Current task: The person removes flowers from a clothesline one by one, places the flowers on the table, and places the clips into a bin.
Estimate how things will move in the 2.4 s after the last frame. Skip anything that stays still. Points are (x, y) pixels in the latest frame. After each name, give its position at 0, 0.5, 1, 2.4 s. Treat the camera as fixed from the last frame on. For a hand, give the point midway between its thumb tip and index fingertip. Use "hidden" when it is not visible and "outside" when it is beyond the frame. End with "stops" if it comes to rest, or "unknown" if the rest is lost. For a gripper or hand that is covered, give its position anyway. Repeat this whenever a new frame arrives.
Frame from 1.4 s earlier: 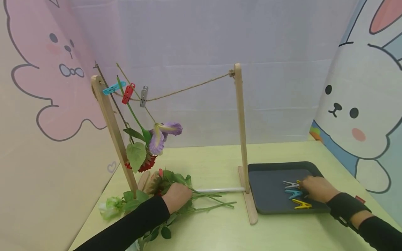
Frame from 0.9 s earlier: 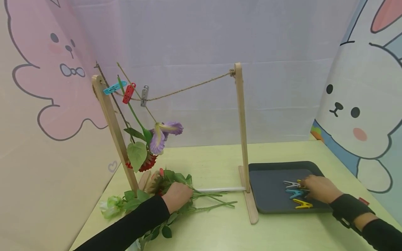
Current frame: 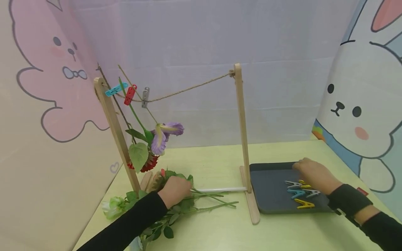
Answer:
left hand: (187, 193) (181, 166) (152, 115) unknown
right hand: (294, 174) (272, 101) (167, 79) unknown

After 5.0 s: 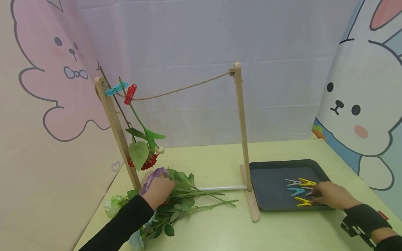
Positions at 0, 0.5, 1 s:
right hand: (310, 200) (302, 195) (243, 175)

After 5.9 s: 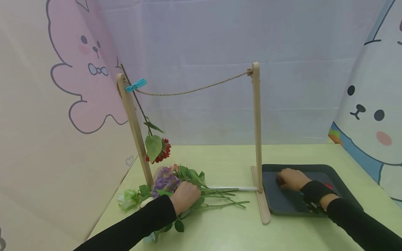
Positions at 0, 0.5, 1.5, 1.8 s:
white tulip with green stem: (165, 193) (164, 192) (174, 197) (174, 197)
left hand: (191, 195) (189, 195) (181, 178) (167, 164)
right hand: (279, 186) (278, 181) (271, 160) (243, 153)

